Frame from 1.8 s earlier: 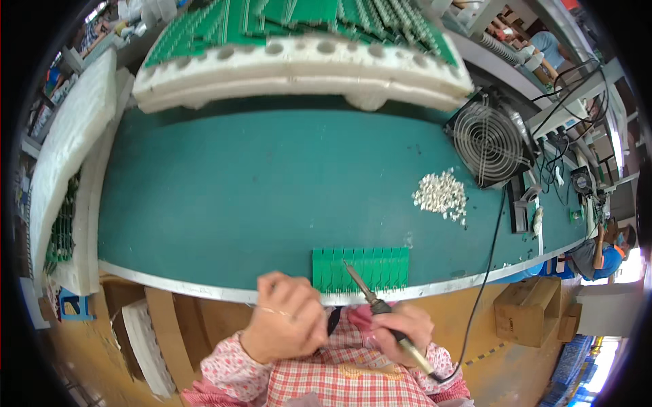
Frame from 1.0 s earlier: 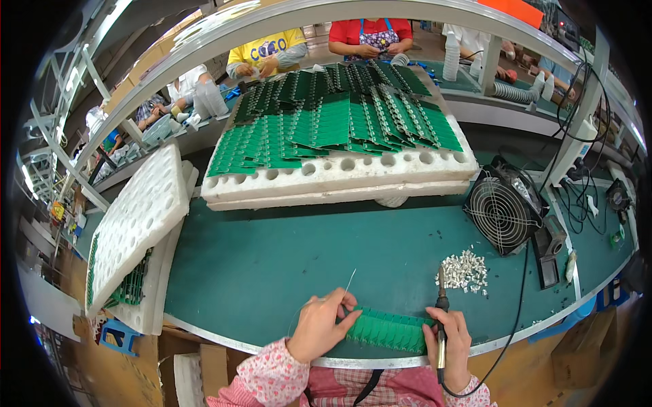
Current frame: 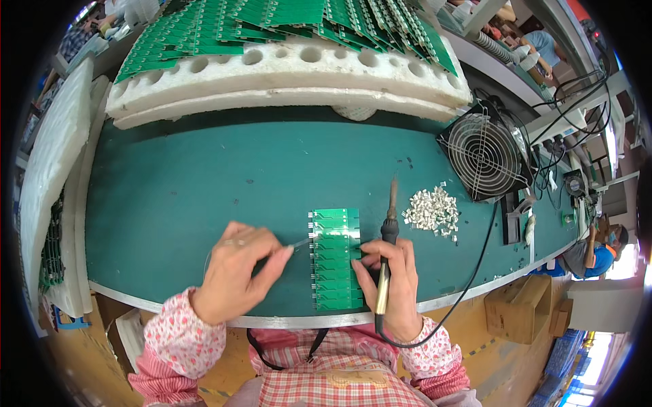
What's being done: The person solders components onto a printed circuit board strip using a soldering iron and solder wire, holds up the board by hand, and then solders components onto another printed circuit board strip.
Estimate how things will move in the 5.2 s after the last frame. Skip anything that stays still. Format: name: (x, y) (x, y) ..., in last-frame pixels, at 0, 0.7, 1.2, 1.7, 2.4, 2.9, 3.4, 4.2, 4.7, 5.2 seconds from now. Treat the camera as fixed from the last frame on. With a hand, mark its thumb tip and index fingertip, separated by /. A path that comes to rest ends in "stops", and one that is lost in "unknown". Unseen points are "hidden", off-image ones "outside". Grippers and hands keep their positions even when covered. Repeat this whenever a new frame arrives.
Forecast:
soldering iron: (387, 252) (413, 241) (409, 261) (405, 261) (398, 269) (403, 268) (400, 268) (416, 272) (404, 274) (401, 273)
thin solder wire: (255, 242) (277, 216) (275, 215) (278, 218) (279, 218) (281, 214) (284, 216) (282, 216) (284, 222) (286, 222)
left hand: (287, 255)/(276, 261) (316, 227)/(319, 226) (307, 234)/(296, 237) (309, 236)/(296, 239) (311, 235)/(298, 239) (312, 232)/(303, 235) (315, 233)/(309, 233) (315, 234)/(307, 235) (316, 242)/(304, 245) (317, 241)/(306, 243)
right hand: (359, 268)/(367, 253) (390, 245)/(396, 230) (402, 260)/(404, 254) (395, 259)/(400, 253) (388, 269)/(393, 261) (394, 269)/(398, 260) (386, 267)/(392, 260) (407, 270)/(411, 264) (396, 272)/(398, 267) (390, 272)/(394, 267)

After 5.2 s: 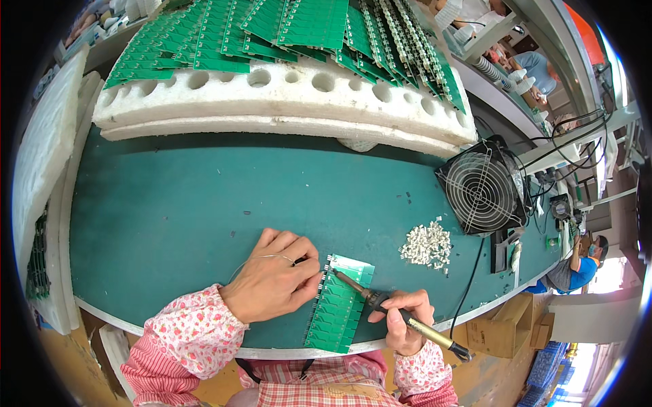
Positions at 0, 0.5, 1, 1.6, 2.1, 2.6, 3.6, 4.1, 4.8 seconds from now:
soldering iron: (395, 309) (394, 312) (397, 311) (395, 310) (402, 311) (527, 303) (366, 335) (402, 290) (404, 309)
thin solder wire: (283, 257) (282, 257) (281, 256) (284, 257) (276, 254) (290, 342) (301, 336) (183, 355) (303, 254)
right hand: (385, 308)/(389, 304) (384, 310)/(388, 305) (391, 312)/(394, 303) (386, 314)/(391, 304) (394, 314)/(396, 306) (525, 289)/(527, 284) (344, 352)/(349, 341) (378, 293)/(401, 274) (385, 302)/(393, 294)

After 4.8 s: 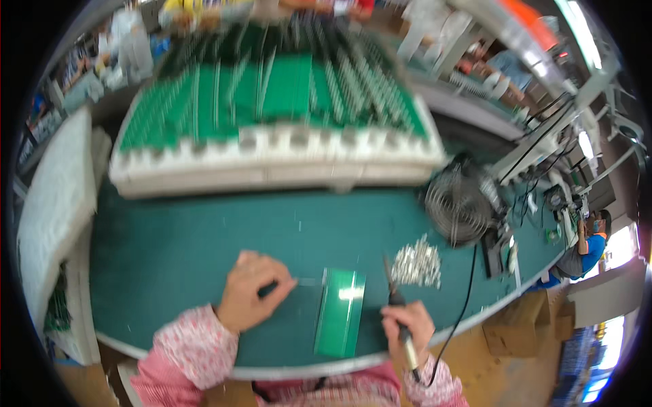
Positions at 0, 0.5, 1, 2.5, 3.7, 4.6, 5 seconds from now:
thin solder wire: (304, 282) (262, 284) (264, 282) (270, 282) (270, 281) (274, 284) (275, 285)
left hand: (290, 279)/(284, 282) (301, 295)/(292, 300) (307, 297)/(290, 304) (309, 300)/(296, 304) (306, 299)/(297, 301) (312, 306)/(299, 308) (313, 307)/(306, 303)
right hand: (382, 317)/(387, 308) (402, 312)/(406, 305) (392, 311)/(397, 309) (387, 317)/(398, 312) (406, 307)/(408, 306) (389, 320)/(394, 318) (388, 323)/(394, 320)

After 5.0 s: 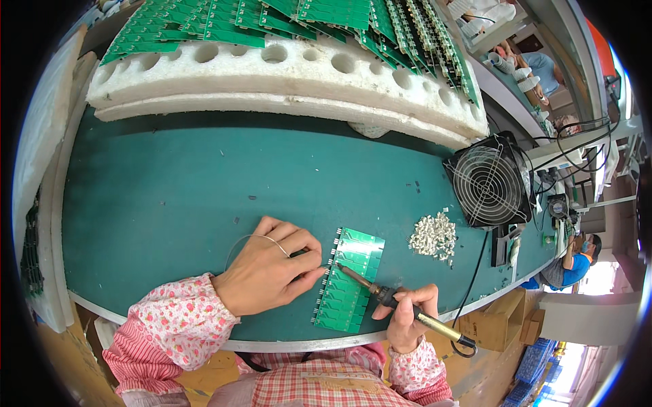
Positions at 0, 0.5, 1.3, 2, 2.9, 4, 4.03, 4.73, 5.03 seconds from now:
green circuit board strip: (348, 281) (348, 281) (348, 281) (348, 281) (348, 281) (348, 281) (348, 281) (348, 281) (349, 268)
soldering iron: (401, 304) (404, 303) (402, 303) (402, 312) (399, 313) (399, 311) (398, 312) (391, 315) (381, 297)
thin solder wire: (274, 241) (275, 241) (277, 238) (274, 243) (279, 247) (280, 244) (280, 245) (266, 237) (259, 262)
left hand: (316, 272)/(311, 268) (316, 269)/(301, 271) (319, 269)/(306, 269) (312, 278)/(304, 277) (316, 281)/(309, 278) (316, 278)/(312, 273) (317, 279)/(313, 273) (305, 267)/(298, 266) (302, 284)/(297, 278)
right hand: (399, 301)/(403, 296) (402, 301)/(405, 295) (398, 301)/(403, 295) (401, 308)/(402, 305) (392, 308)/(399, 306) (393, 307)/(399, 304) (394, 307)/(399, 304) (353, 328)/(381, 310) (342, 321)/(371, 293)

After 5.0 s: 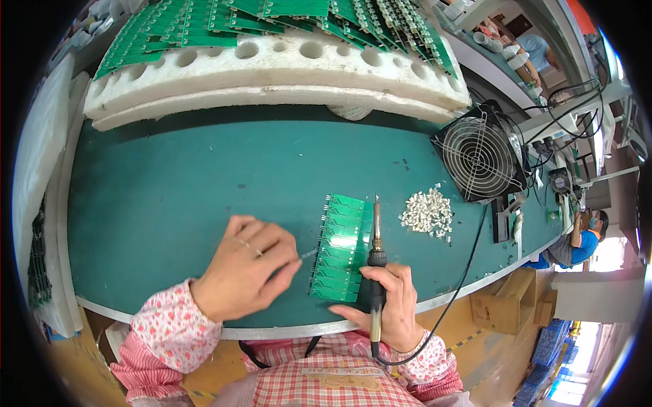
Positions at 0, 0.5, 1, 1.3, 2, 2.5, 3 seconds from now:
soldering iron: (377, 277) (393, 281) (400, 284) stops
thin solder wire: (251, 247) (257, 262) (252, 225) (253, 229) (257, 227) stops
left hand: (294, 267)/(289, 260) (298, 278)/(284, 281) (299, 256)/(278, 262) (295, 260)/(275, 265) (297, 258)/(281, 261) (300, 256)/(285, 259) (304, 256)/(289, 258)
right hand: (340, 305)/(365, 273) (366, 295)/(370, 284) (400, 278)/(404, 275) (400, 279)/(403, 275) (397, 280)/(403, 275) stops

